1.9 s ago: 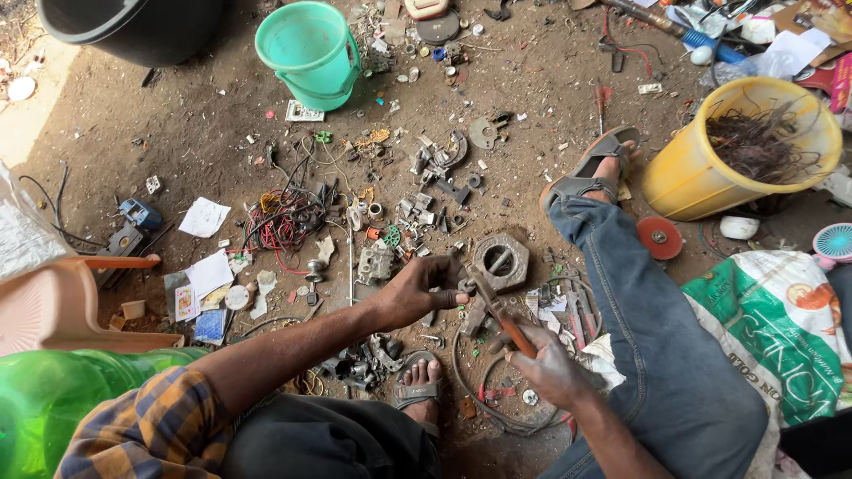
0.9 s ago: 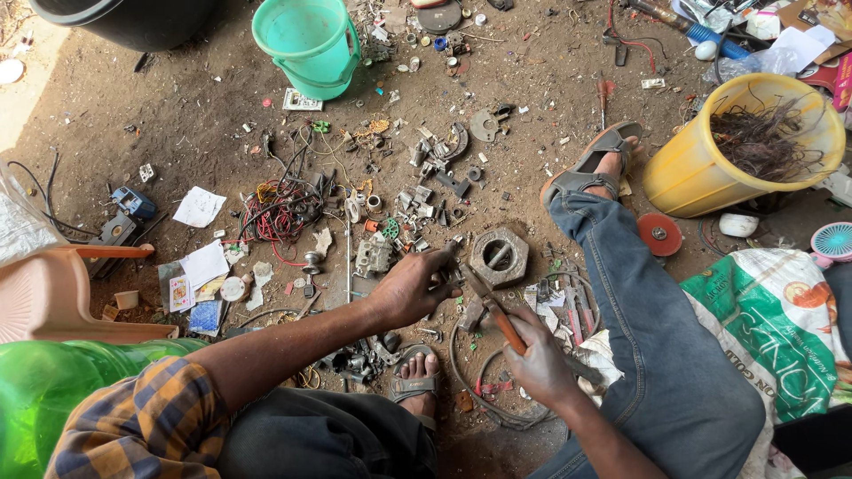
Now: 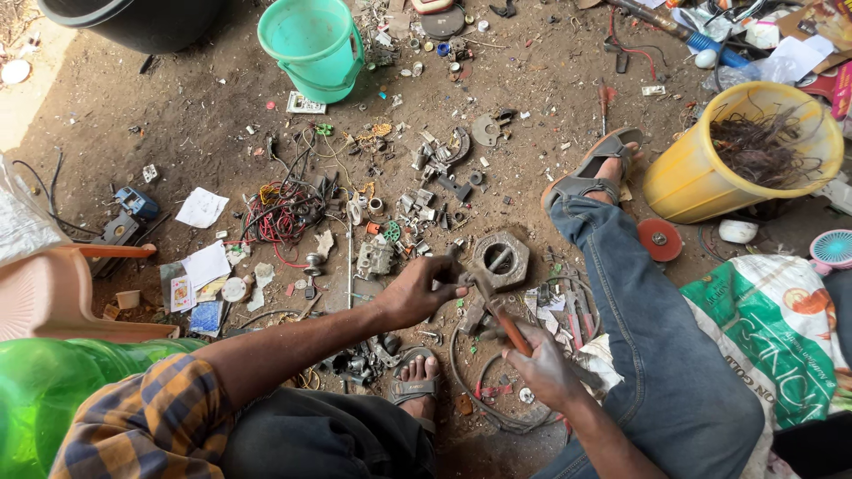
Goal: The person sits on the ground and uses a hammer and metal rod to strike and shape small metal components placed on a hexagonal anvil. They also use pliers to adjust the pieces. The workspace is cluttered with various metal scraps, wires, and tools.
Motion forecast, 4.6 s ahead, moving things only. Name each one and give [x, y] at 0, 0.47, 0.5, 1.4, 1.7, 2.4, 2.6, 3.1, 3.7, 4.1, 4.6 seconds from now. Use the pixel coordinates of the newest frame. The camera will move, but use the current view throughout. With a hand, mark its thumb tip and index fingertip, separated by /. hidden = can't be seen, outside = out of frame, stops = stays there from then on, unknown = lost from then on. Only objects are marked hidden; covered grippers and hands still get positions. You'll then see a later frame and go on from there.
orange-handled pliers: [501, 315] [503, 315] [503, 315] [464, 338] [454, 305] [463, 296] [472, 301] stops
dark-handled hammer: [507, 338] [507, 338] [507, 338] [507, 338] [505, 330] [503, 302] [500, 280] [504, 285] [500, 292] [510, 287] [508, 286]
small rounded metal fitting: [465, 279] [461, 284] [461, 282] [468, 271] [475, 270] [490, 269] [497, 275] [495, 278] [495, 277] [496, 276] hidden
left hand: [461, 292]/[452, 294] [461, 296]/[454, 301] [461, 296]/[453, 300] [486, 332]/[492, 316] [478, 292]/[465, 310] [474, 299]/[472, 298] [484, 304]/[478, 306] [480, 300]/[473, 311] [483, 301]/[471, 299] [481, 308]/[474, 306] [477, 304]/[474, 307]
right hand: [504, 353]/[490, 341] [514, 341]/[500, 319] [512, 342]/[496, 321] [477, 352]/[455, 353] [502, 333]/[518, 328] [521, 330]/[526, 325] [519, 306]/[528, 282] [520, 313]/[529, 291] [519, 316]/[526, 291] [528, 314]/[531, 294] [522, 311]/[531, 286]

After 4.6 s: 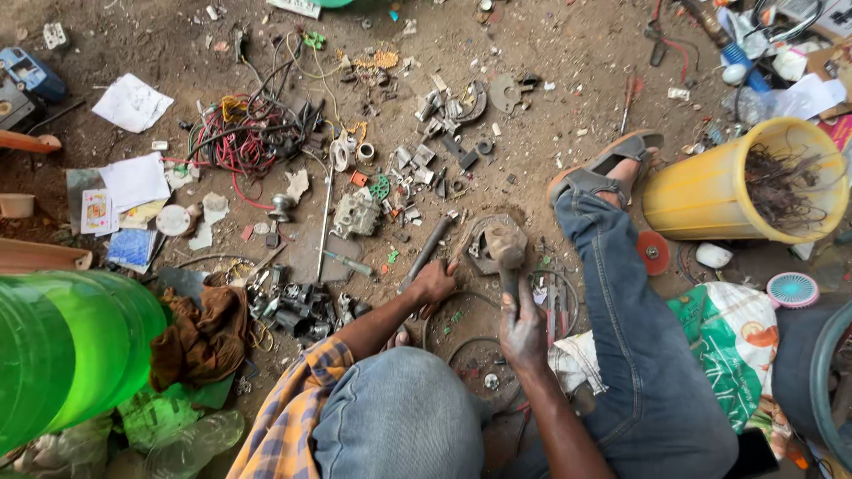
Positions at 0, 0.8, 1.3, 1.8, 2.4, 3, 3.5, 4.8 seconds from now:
orange-handled pliers: [446, 271] [442, 274] [446, 275] [444, 276] [414, 334] [400, 350] [379, 342] [386, 294]
dark-handled hammer: [510, 275] [503, 266] [498, 247] [520, 267] [472, 352] stops
small rounded metal fitting: hidden hidden hidden hidden [521, 328] [499, 287] [419, 300] hidden
left hand: [453, 276]/[447, 277] [465, 272]/[460, 279] [466, 276]/[463, 275] [462, 268]/[457, 268] [430, 334]/[431, 315] [410, 370]/[414, 360] [388, 364]/[398, 354] [393, 335]/[380, 289]
right hand: [507, 297]/[520, 272] [505, 284]/[509, 265] [506, 265]/[515, 244] [524, 285]/[525, 275] [515, 321]/[519, 323] [484, 288]/[492, 278] [415, 315]/[411, 282] [463, 254]/[463, 251]

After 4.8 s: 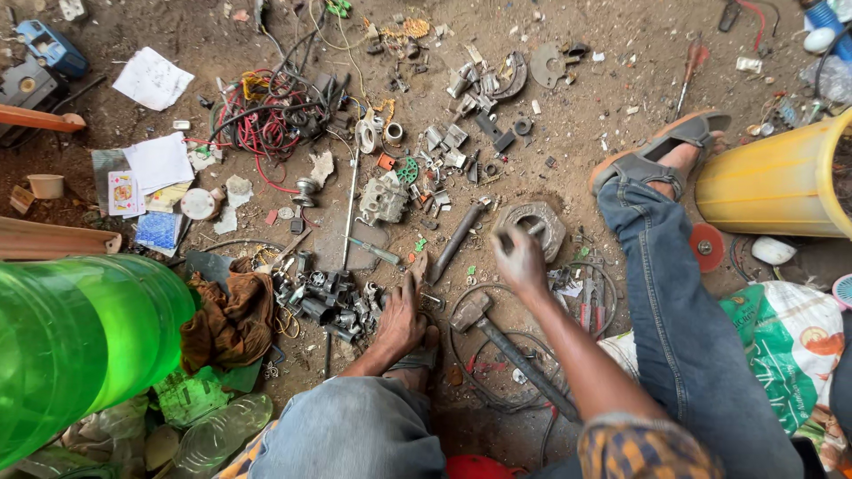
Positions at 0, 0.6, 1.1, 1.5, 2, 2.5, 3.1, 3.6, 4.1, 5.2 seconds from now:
dark-handled hammer: [502, 342] [502, 342] [502, 342] [502, 342] [502, 342] [494, 333] [659, 322] stops
thick dark metal rod: [455, 242] [455, 242] [455, 242] [455, 242] [460, 239] [464, 227] [545, 209] [553, 214] [561, 221] [562, 214]
pale ribbed metal piece: [455, 158] [464, 167] [522, 236] [522, 231] [522, 229] [522, 229] [522, 229] hidden hidden hidden
left hand: [419, 319]/[406, 273] [417, 338]/[410, 290] [423, 324]/[417, 278] [424, 331]/[413, 279] [452, 255]/[447, 224] [460, 226]/[454, 213] [525, 205]/[522, 192] [531, 213]/[536, 191] [544, 226]/[543, 211] [550, 221]/[539, 208]
right hand: [494, 239]/[495, 237] [463, 181]/[477, 166] [516, 247]/[531, 234] [511, 245]/[530, 235] [538, 262]/[545, 255] [494, 356]/[501, 346] [611, 332]/[605, 326] [617, 335]/[609, 334] stops

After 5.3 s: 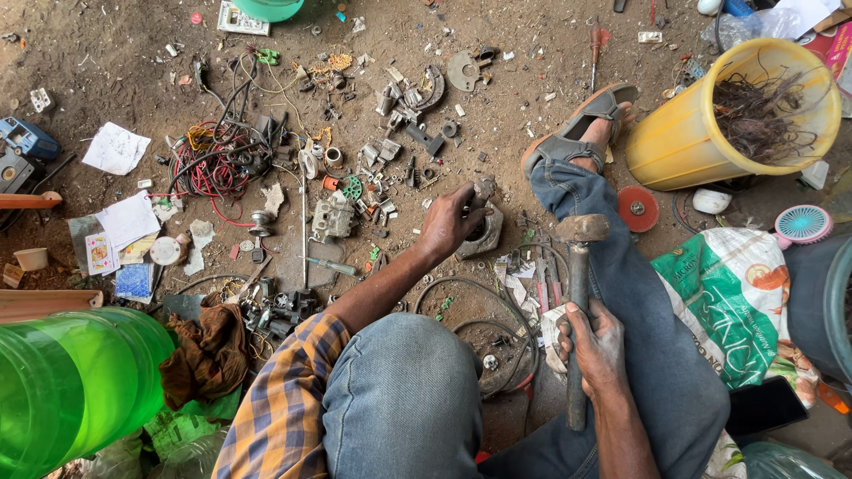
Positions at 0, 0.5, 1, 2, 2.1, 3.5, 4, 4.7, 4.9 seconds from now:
dark-handled hammer: [579, 285] [577, 286] [574, 286] [801, 232] [771, 222] [622, 209] [624, 218] [467, 320] [464, 328]
thick dark metal rod: [478, 201] [478, 199] [484, 205] [490, 209] [490, 211] [488, 213] [470, 210] [391, 268] [405, 279]
left hand: [488, 212]/[476, 203] [489, 211]/[476, 202] [493, 216]/[488, 197] [496, 219]/[492, 202] [495, 220]/[492, 205] [496, 223]/[491, 211] [480, 214]/[482, 203] [398, 273]/[397, 261] [408, 287]/[409, 275]
right hand: [568, 305]/[564, 308] [568, 304]/[565, 310] [570, 301]/[562, 311] [786, 236]/[754, 217] [782, 233]/[743, 212] [604, 241]/[595, 253] [627, 254]/[629, 271] [484, 345]/[494, 334] [488, 321]/[499, 303]

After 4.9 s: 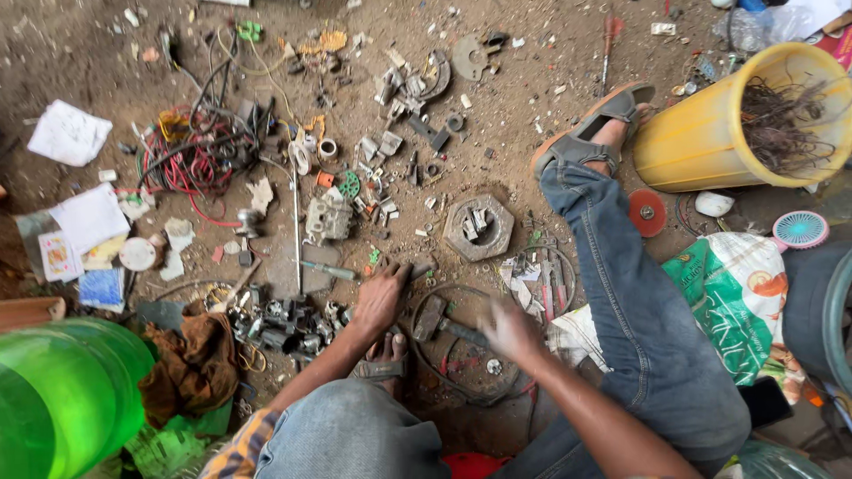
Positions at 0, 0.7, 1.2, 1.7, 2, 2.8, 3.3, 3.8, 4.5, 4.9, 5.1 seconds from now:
pale ribbed metal piece: [477, 222] [473, 244] [479, 223] [409, 294] [338, 309] hidden hidden hidden hidden hidden hidden
grey blocky metal piece: [390, 142] [390, 142] [390, 142] [390, 142] [390, 142] [390, 142] [390, 142] [390, 142] [386, 143] [413, 196] [472, 245]
left hand: [403, 284]/[404, 271] [429, 278]/[428, 262] [420, 300]/[420, 295] [395, 276]/[420, 281] [340, 302]/[345, 292] [403, 323]/[403, 303] [285, 407]/[276, 400] [296, 375]/[290, 370] [391, 170]/[368, 132] [420, 214]/[414, 183] [465, 269]/[479, 230]
right hand: [483, 318]/[494, 299] [472, 254]/[477, 241] [467, 225]/[474, 214] [413, 293]/[407, 287] [452, 258]/[453, 249] [484, 198]/[486, 184] [460, 298]/[460, 286] [451, 285]/[449, 278] [476, 306]/[473, 302] [477, 298]/[473, 290] [484, 277]/[491, 255]

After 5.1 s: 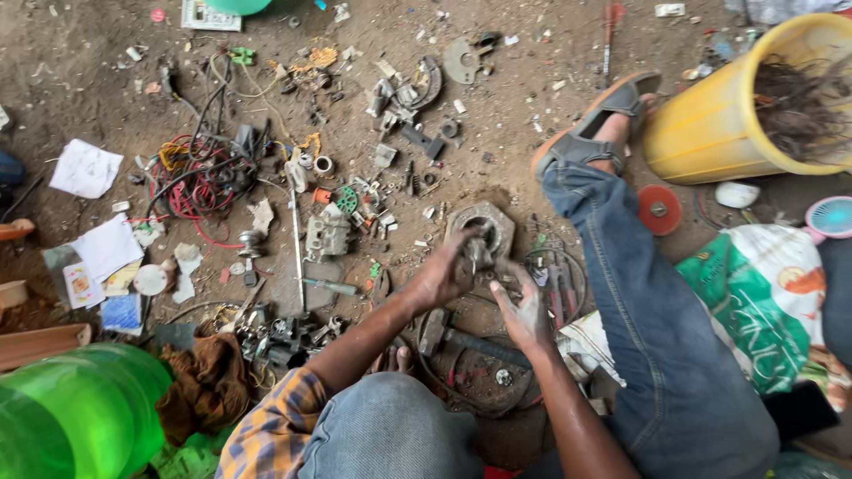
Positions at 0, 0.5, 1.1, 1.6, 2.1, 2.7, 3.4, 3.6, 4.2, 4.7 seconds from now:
dark-handled hammer: [473, 343] [473, 343] [473, 343] [473, 343] [473, 343] [473, 343] [475, 340] [475, 341] [479, 341] [599, 306]
thick dark metal rod: [390, 295] [390, 295] [405, 288] [404, 288] [410, 282] [420, 251] [485, 205] [490, 206] [507, 204] [510, 207]
grey blocky metal piece: [477, 253] [496, 263] [474, 241] [477, 237] [477, 235] [478, 230] [478, 230] hidden hidden hidden
left hand: [472, 277]/[483, 237] [454, 295]/[460, 248] [414, 310]/[411, 284] [407, 305]/[398, 280] [397, 299]/[400, 283] [431, 261]/[425, 233] [489, 209]/[482, 190] [494, 211]/[487, 186] [512, 206]/[506, 204] [515, 207]/[510, 201]
right hand: [492, 285]/[499, 261] [490, 271]/[495, 252] [465, 247]/[479, 231] [468, 242]/[481, 228] [471, 242]/[485, 226] [502, 256]/[506, 251] [482, 330]/[491, 305] [479, 332]/[490, 305] [481, 339]/[482, 322] [585, 303]/[583, 311]

